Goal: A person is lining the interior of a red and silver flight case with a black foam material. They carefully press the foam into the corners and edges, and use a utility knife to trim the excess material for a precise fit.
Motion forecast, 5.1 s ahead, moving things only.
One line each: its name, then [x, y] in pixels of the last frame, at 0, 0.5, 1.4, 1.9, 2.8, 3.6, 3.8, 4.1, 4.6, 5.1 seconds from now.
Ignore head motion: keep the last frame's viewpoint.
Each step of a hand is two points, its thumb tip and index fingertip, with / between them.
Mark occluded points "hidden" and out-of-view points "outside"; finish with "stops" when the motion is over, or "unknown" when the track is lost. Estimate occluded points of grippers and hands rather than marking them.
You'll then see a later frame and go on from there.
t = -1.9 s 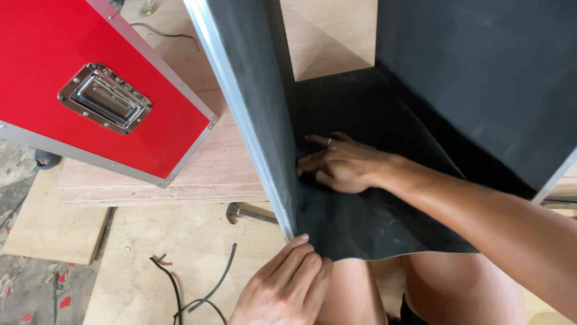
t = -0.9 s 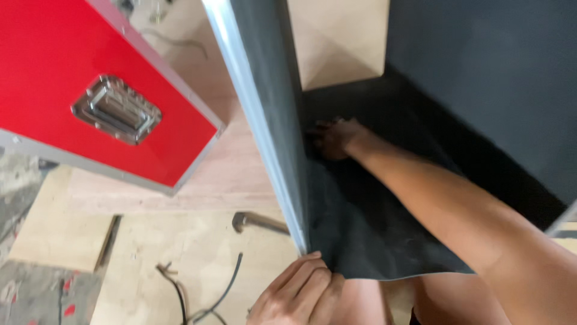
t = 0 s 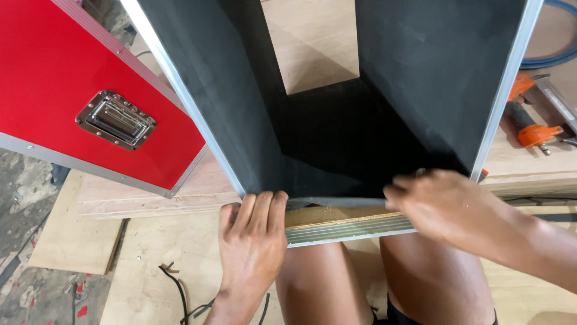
black foam sheet: [356, 158] [363, 148] [349, 168] [355, 173] [350, 152] [353, 145] [352, 144] [348, 147] [349, 151] [349, 141]
left hand: [259, 205]/[280, 197] [330, 155]/[324, 127] [358, 113]/[358, 104] [376, 142]/[387, 133] [438, 202]/[413, 207] [352, 173]/[354, 164] [364, 183]/[367, 144] [383, 252]/[364, 187] [322, 220]/[321, 208] [347, 179]/[335, 130]
right hand: [407, 205]/[405, 207] [414, 197]/[404, 191] [434, 220]/[412, 216] [472, 235]/[441, 215] [469, 166]/[478, 175] [404, 194]/[412, 203] [411, 201]/[413, 203] [382, 234]/[381, 185] [376, 244]/[407, 200] [377, 174]/[375, 150]

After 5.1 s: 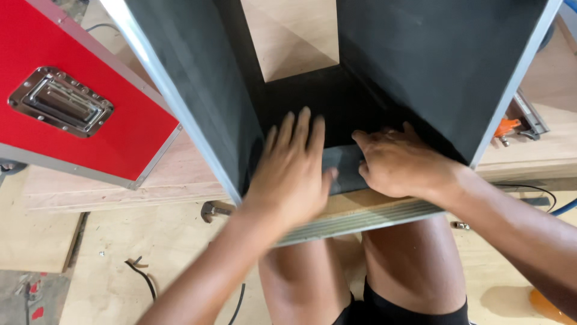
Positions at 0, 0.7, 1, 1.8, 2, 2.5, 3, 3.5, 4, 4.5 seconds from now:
black foam sheet: [334, 131] [335, 155] [344, 148] [331, 158] [319, 153] [309, 165] [340, 156] [338, 163] [328, 169] [360, 164]
left hand: [332, 171]/[320, 119] [366, 155]/[344, 135] [385, 193]/[353, 167] [341, 122]/[325, 110] [309, 112]/[312, 105] [304, 99]/[297, 92] [357, 140]/[317, 132] [351, 113]/[331, 110] [365, 133]/[360, 120] [441, 186]/[405, 170]
right hand: [360, 165]/[358, 140] [396, 230]/[401, 217] [417, 233]/[411, 220] [497, 246]/[490, 223] [506, 254]/[501, 231] [401, 216]/[417, 168] [467, 203]/[448, 143] [480, 212]/[454, 154] [490, 205]/[457, 152] [486, 210]/[456, 152]

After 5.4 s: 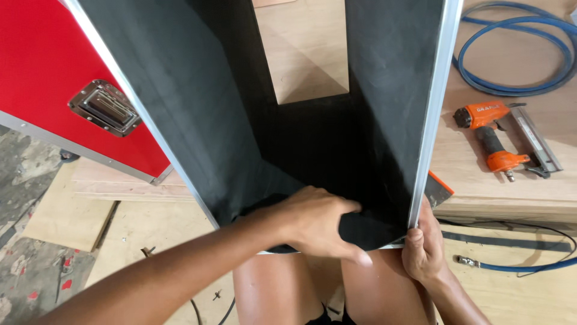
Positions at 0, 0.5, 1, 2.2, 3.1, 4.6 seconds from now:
black foam sheet: [320, 176] [314, 172] [311, 173] [311, 182] [315, 184] [305, 158]
left hand: [365, 263]/[358, 214] [381, 258]/[382, 210] [388, 242]/[384, 220] [286, 208]/[271, 220] [250, 226]/[247, 222] [216, 174]/[206, 146]
right hand: [418, 233]/[398, 190] [417, 232]/[405, 188] [410, 236]/[392, 194] [409, 233]/[401, 190] [420, 237]/[431, 202] [248, 197]/[264, 192]

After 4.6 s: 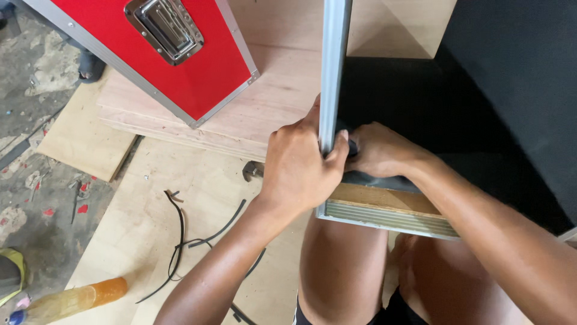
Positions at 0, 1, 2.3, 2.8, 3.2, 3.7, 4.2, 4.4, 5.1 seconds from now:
black foam sheet: [419, 135] [420, 136] [432, 145] [417, 148] [414, 150] [422, 156] [447, 150] stops
left hand: [343, 137]/[325, 97] [341, 135]/[325, 89] [353, 142]/[332, 94] [342, 138]/[325, 107] [337, 137]/[324, 116] [358, 170]/[321, 111] [432, 237]/[439, 205] [463, 261]/[472, 206] [519, 255]/[522, 251]
right hand: [332, 167]/[349, 165] [339, 172]/[351, 166] [373, 196]/[391, 185] [453, 217]/[487, 207] [473, 223]/[488, 204] [523, 245]/[515, 247] [569, 264]/[559, 257] [560, 269]/[558, 267] [562, 269]/[550, 265]

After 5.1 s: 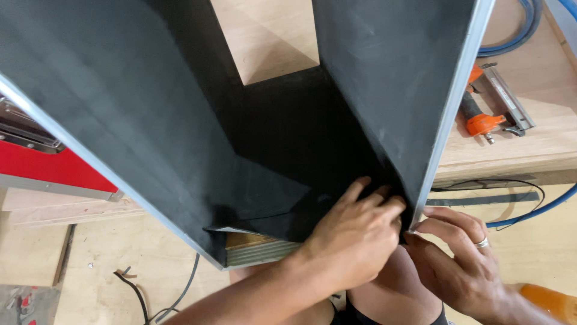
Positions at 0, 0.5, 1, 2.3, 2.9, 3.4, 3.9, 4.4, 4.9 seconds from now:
black foam sheet: [302, 162] [302, 164] [288, 180] [263, 176] [270, 179] [269, 177] [264, 179] [266, 178] [275, 174]
left hand: [382, 236]/[390, 228] [282, 250]/[273, 196] [211, 279]/[222, 281] [202, 277]/[209, 278] [199, 280]/[208, 283] [202, 277]/[210, 280] [216, 274]/[213, 279] [200, 273]/[206, 277] [226, 271]/[236, 249]
right hand: [413, 238]/[406, 237] [409, 239]/[409, 235] [409, 235]/[411, 231] [244, 211]/[220, 220] [249, 200]/[224, 206] [235, 219]/[219, 230] [233, 239]/[219, 253] [269, 262]/[256, 228] [348, 239]/[329, 230]

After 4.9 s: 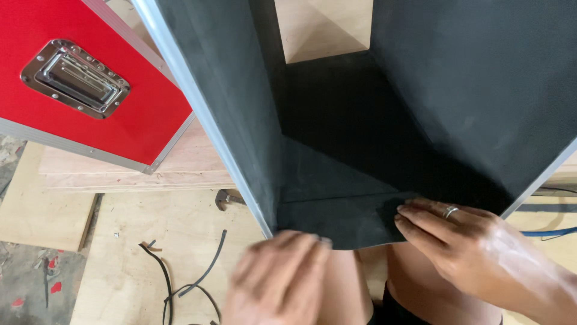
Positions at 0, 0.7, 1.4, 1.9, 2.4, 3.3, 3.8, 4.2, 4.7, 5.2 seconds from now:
black foam sheet: [356, 158] [359, 153] [369, 151] [365, 159] [358, 160] [369, 161] [375, 161] [373, 162] [371, 162] [382, 162]
left hand: [312, 255]/[321, 234] [366, 288]/[355, 201] [444, 280]/[438, 190] [459, 284]/[466, 195] [474, 286]/[459, 224] [328, 274]/[315, 214] [293, 256]/[288, 217] [289, 251]/[294, 224] [308, 257]/[279, 198] [389, 257]/[376, 224]
right hand: [426, 236]/[404, 224] [432, 250]/[405, 229] [426, 251]/[414, 242] [495, 258]/[482, 230] [495, 238]/[484, 236] [490, 236]/[481, 234] [489, 236]/[485, 230] [488, 237]/[485, 232] [487, 236]/[483, 230] [501, 237]/[492, 231]

